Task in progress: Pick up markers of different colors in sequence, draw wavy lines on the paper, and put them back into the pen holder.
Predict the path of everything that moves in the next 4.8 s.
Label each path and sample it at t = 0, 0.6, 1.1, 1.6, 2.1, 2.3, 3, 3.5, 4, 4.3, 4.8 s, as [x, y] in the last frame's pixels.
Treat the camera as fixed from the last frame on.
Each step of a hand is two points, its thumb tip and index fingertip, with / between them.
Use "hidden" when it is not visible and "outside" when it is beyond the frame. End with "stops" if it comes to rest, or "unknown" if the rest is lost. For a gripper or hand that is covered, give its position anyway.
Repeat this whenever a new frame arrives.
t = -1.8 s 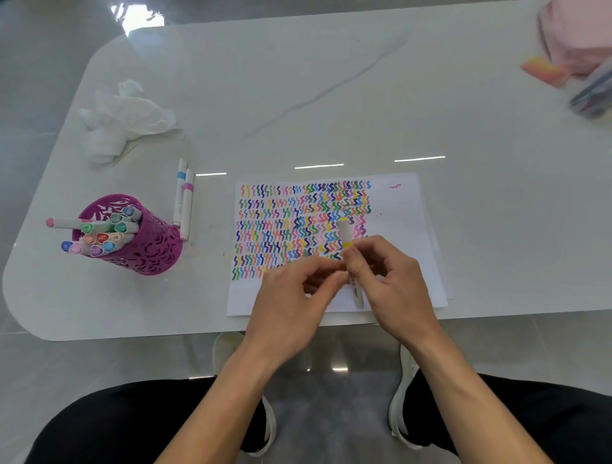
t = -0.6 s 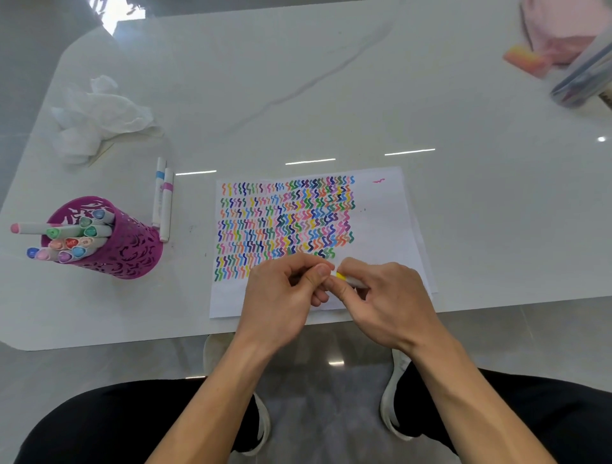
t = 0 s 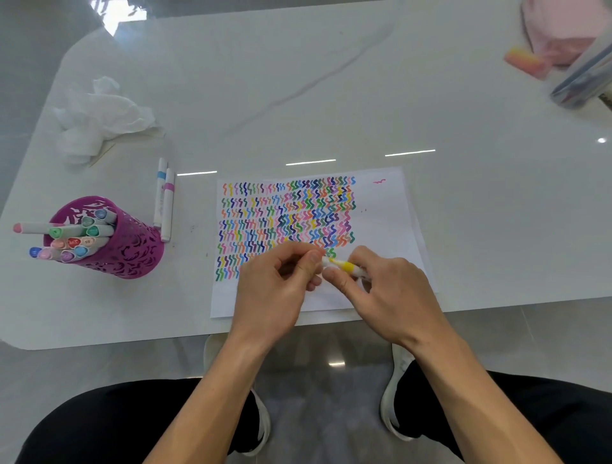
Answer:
white marker with yellow band: [361, 274] [351, 265] [373, 265] [372, 266] [376, 268] [375, 270] [375, 235] [355, 244] [351, 247] [344, 244] [170, 210]
left hand: [312, 253]/[320, 252] [310, 264]/[304, 259] [310, 273]/[305, 267] [310, 272]/[306, 266] [311, 271]/[305, 264] [310, 270]/[306, 265] [296, 245]/[305, 240] [309, 255]/[320, 243] [303, 255]/[319, 254] [300, 248]/[311, 244] [150, 207]/[144, 197]
right hand: [328, 270]/[354, 280] [355, 259]/[340, 244] [353, 249]/[351, 237] [347, 254]/[363, 259] [351, 258]/[370, 265] [350, 259]/[367, 265] [367, 232]/[354, 231] [348, 242]/[340, 239] [340, 246]/[331, 245] [336, 246]/[325, 245] [355, 235]/[354, 232]

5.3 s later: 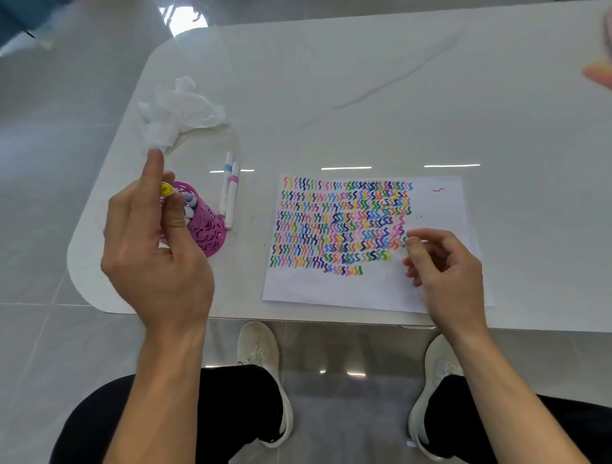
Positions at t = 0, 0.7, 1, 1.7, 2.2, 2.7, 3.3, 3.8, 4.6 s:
white marker with yellow band: [177, 198] [186, 203] stops
white marker with purple band: [231, 195] [231, 195] [231, 195] [237, 202] [247, 212] [301, 193] [403, 243] [415, 246] [406, 279]
left hand: [162, 192]/[144, 157] [203, 213]/[187, 176] [262, 220]/[266, 194] [252, 247]/[242, 220] [253, 236]/[249, 218] [278, 215]/[286, 201] [358, 258]/[375, 251] [377, 253]/[375, 222] [372, 261]/[386, 263]
right hand: [413, 241]/[410, 236] [412, 243]/[407, 238] [416, 242]/[411, 237] [416, 244]/[412, 237] [412, 246]/[407, 241] [409, 246]/[404, 242] [428, 230]/[415, 224] [406, 240]/[395, 216] [381, 271]/[380, 270]

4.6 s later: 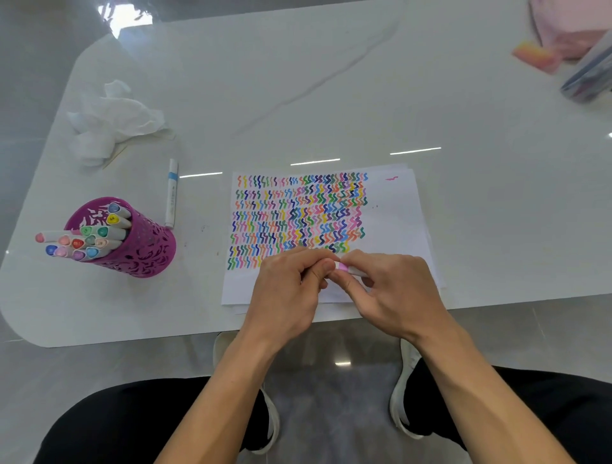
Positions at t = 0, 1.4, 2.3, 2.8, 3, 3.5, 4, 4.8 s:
white marker with purple band: [360, 273] [398, 246] [382, 259] [385, 261] [386, 262] [378, 247] [371, 236] [354, 242]
left hand: [326, 258]/[340, 259] [271, 254]/[270, 243] [271, 255]/[270, 246] [270, 255]/[270, 246] [271, 254]/[269, 246] [278, 245]/[281, 241] [300, 254]/[299, 238] [302, 255]/[314, 247]
right hand: [333, 268]/[336, 267] [380, 227]/[367, 238] [354, 246]/[378, 255] [355, 250]/[378, 258] [355, 248]/[379, 257] [351, 247]/[354, 234] [358, 233]/[355, 228] [344, 239]/[339, 243]

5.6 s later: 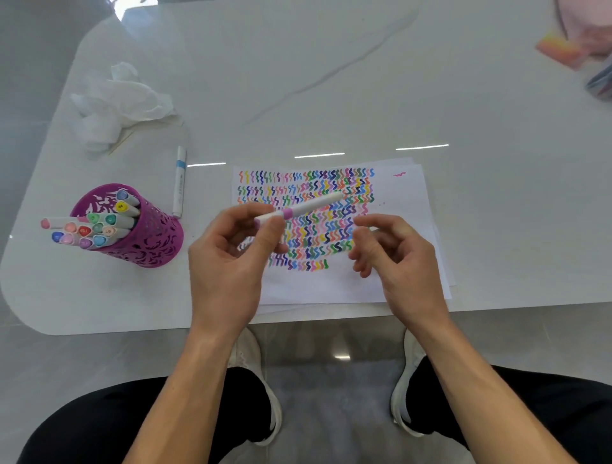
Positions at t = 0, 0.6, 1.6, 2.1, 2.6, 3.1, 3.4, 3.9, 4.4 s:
white marker with purple band: [299, 209] [91, 188] [110, 206] [117, 212] stops
white marker with light blue band: [179, 182] [179, 182] [179, 182] [179, 182] [179, 180] [190, 201] [208, 216] [253, 213] [348, 241]
left hand: [277, 218]/[272, 210] [63, 196]/[37, 162] [142, 212]/[100, 170] [223, 228]/[202, 195] [206, 215]/[187, 203] [207, 233]/[197, 218] [209, 238]/[199, 218] [258, 236]/[243, 204] [327, 265]/[346, 242]
right hand: [360, 230]/[355, 225] [372, 229]/[370, 223] [371, 230]/[366, 225] [375, 233]/[370, 227] [378, 236]/[373, 229] [376, 237]/[372, 230] [373, 237]/[368, 230] [370, 237]/[366, 229] [350, 241]/[346, 234]

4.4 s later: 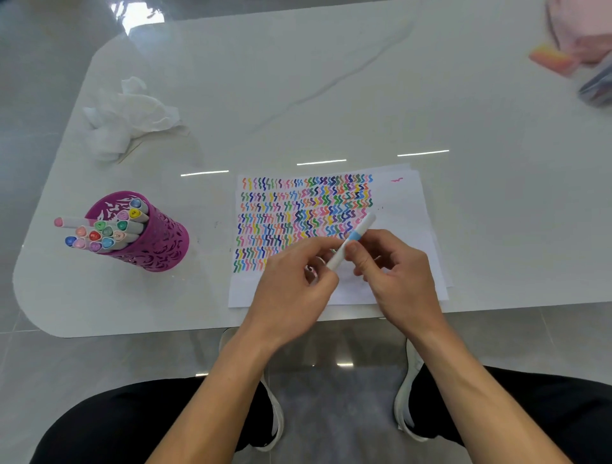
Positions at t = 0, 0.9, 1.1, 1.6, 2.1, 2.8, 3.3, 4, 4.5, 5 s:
white marker with light blue band: [348, 244] [366, 266] [368, 273] [380, 279] [398, 236] [397, 231] [403, 258] [403, 258] [405, 263] [399, 249]
left hand: [328, 267]/[346, 245] [337, 257]/[348, 251] [333, 260]/[347, 257] [333, 257]/[346, 256] [322, 257]/[322, 250] [321, 265]/[318, 255] [319, 265]/[317, 256] [318, 264]/[314, 255] [315, 262]/[314, 253] [314, 242]/[322, 236]
right hand: [349, 244]/[346, 237] [339, 268]/[342, 258] [339, 270]/[349, 274] [339, 272]/[379, 286] [389, 241]/[377, 228] [379, 236]/[369, 232] [374, 247]/[384, 253] [374, 250]/[384, 256] [374, 251]/[380, 247] [370, 237]/[366, 229]

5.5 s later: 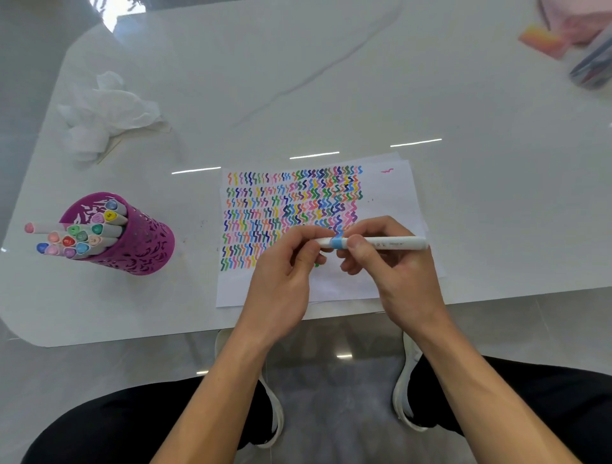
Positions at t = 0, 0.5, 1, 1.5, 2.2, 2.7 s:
white marker with light blue band: [369, 243] [370, 240] [372, 239] [202, 191] [62, 205] [108, 208]
left hand: [312, 242]/[330, 236] [311, 239]/[331, 239] [318, 243]/[332, 242] [191, 190]/[179, 179] [39, 199]/[12, 157] [95, 217]/[87, 192]
right hand: [350, 235]/[349, 233] [352, 236]/[347, 236] [352, 237]/[344, 235] [356, 230]/[357, 223] stops

